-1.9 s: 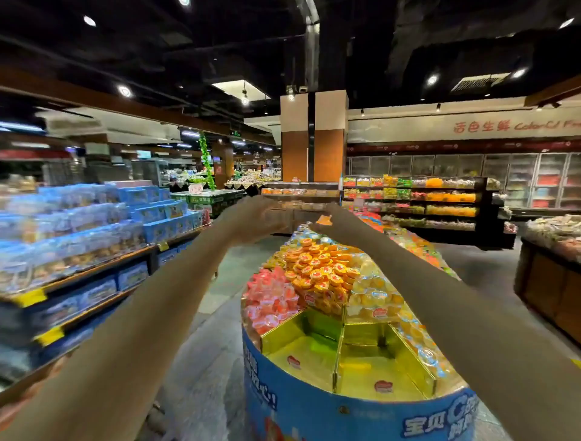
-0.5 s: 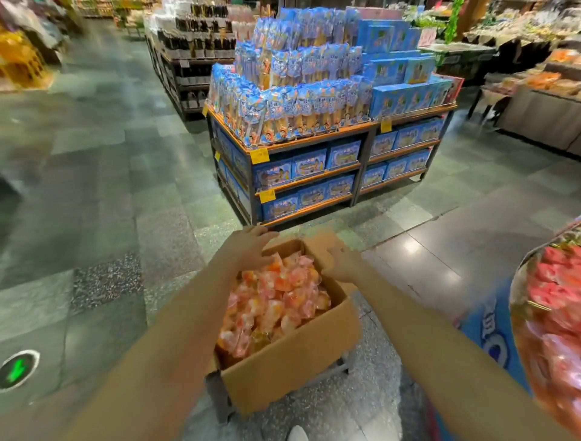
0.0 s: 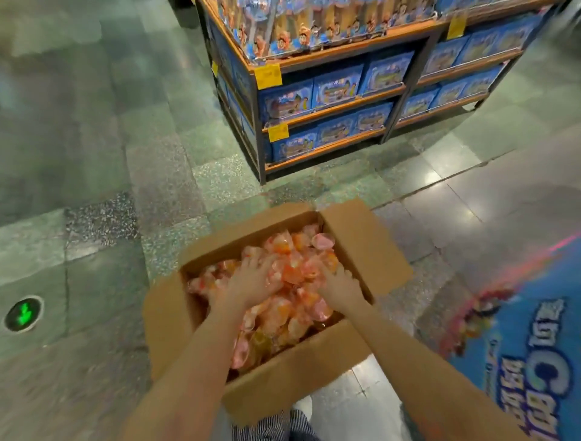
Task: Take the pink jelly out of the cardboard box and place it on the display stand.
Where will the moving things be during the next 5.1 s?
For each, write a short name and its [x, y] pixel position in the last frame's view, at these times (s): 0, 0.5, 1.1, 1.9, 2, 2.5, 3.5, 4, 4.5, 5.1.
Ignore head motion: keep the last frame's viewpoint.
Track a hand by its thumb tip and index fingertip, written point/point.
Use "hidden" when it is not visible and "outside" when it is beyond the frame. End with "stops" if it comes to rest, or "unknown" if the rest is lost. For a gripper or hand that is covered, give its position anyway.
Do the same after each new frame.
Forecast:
pink jelly cup: hidden [275, 266] [274, 265] [528, 380] outside outside outside outside outside outside
pink jelly cup: hidden [310, 266] [313, 273] outside outside outside outside outside outside outside
left hand: [282, 281]/[276, 252] [280, 267]/[272, 254] [279, 273]/[273, 265] [518, 387]/[520, 354] outside outside outside outside outside outside
right hand: [313, 284]/[322, 260] [298, 271]/[310, 255] [301, 277]/[324, 264] outside outside outside outside outside outside outside

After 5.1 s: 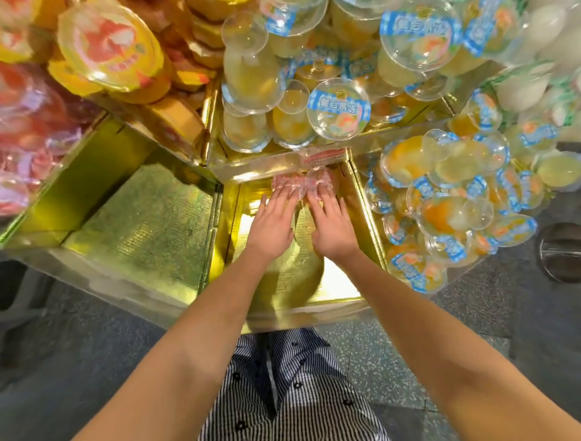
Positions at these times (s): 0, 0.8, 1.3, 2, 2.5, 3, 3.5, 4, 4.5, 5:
left hand: [288, 229]/[294, 190] outside outside outside outside outside outside outside outside outside
right hand: [322, 230]/[312, 187] [87, 259]/[105, 213] outside outside outside outside outside outside outside outside

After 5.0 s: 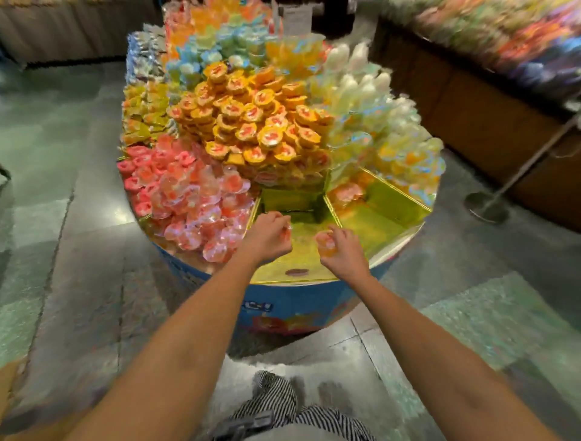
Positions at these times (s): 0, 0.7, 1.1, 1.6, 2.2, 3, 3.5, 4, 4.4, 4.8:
pink jelly cup: [285, 234] [359, 208] [350, 210] [342, 215] [329, 208] [337, 195] [335, 200] stops
pink jelly cup: [326, 242] [389, 215] [380, 210] [366, 214] [365, 209] [367, 201] stops
left hand: [290, 236]/[288, 215] [362, 212]/[363, 195] [355, 210]/[351, 198] [347, 214]/[336, 204] [351, 219]/[338, 204] [349, 205]/[342, 192] [285, 249]/[270, 231] [141, 421]/[98, 417] outside outside
right hand: [322, 259]/[328, 233] [387, 218]/[395, 198] [385, 208]/[383, 194] [376, 209]/[368, 200] [374, 207]/[369, 199] [373, 197]/[367, 187] [307, 227]/[300, 209] [186, 346]/[169, 326] outside outside

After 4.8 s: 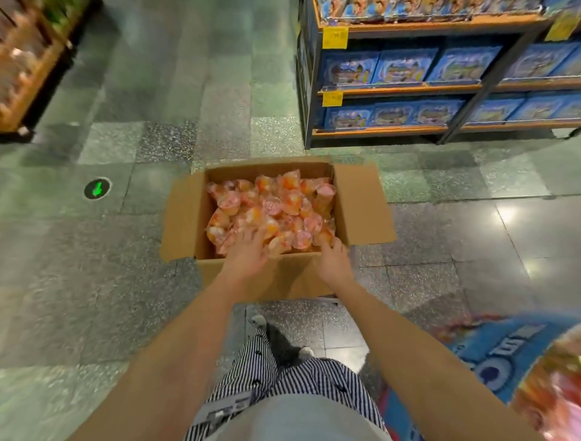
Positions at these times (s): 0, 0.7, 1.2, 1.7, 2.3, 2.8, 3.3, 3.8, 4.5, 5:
pink jelly cup: hidden [271, 222] [271, 226] [290, 212] [421, 352] outside outside outside outside outside
pink jelly cup: [313, 223] [313, 223] [311, 223] [322, 226] [445, 431] outside outside outside outside outside
left hand: [265, 249]/[263, 226] [271, 227]/[274, 216] [274, 231]/[272, 222] [289, 217]/[290, 206] [418, 361]/[429, 356] outside outside outside outside outside
right hand: [320, 256]/[322, 236] [307, 222]/[315, 210] [314, 222]/[313, 218] [329, 225]/[330, 221] outside/[470, 424] outside outside outside outside outside

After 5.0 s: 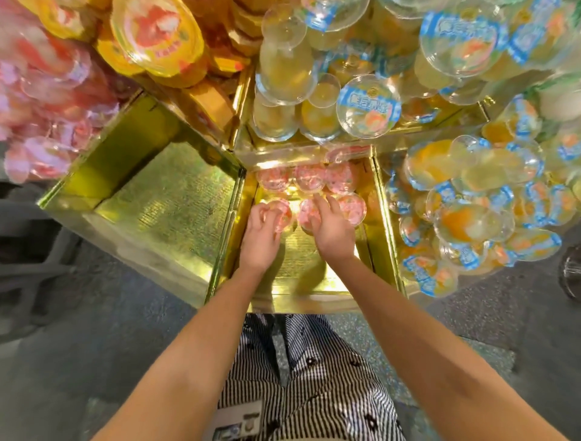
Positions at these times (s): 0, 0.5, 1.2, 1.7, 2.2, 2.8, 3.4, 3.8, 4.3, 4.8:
left hand: [277, 234]/[279, 213] [282, 229]/[275, 203] [296, 223]/[277, 198] [288, 223]/[276, 196] [158, 234]/[152, 196] outside outside outside outside outside
right hand: [313, 213]/[317, 194] [317, 229]/[321, 207] [310, 222]/[329, 206] [314, 223]/[333, 205] [237, 225]/[255, 196] outside outside outside outside outside

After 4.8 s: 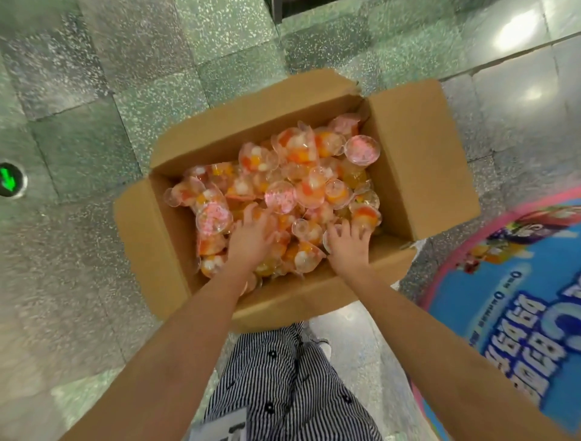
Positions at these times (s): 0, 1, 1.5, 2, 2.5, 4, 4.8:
pink jelly cup: [261, 221] [386, 241] outside outside outside outside outside
pink jelly cup: [336, 238] [491, 380] outside outside outside outside outside
left hand: [273, 231]/[271, 206] [443, 336]/[454, 306] outside outside outside outside outside
right hand: [331, 248]/[331, 222] [491, 384]/[512, 361] outside outside outside outside outside

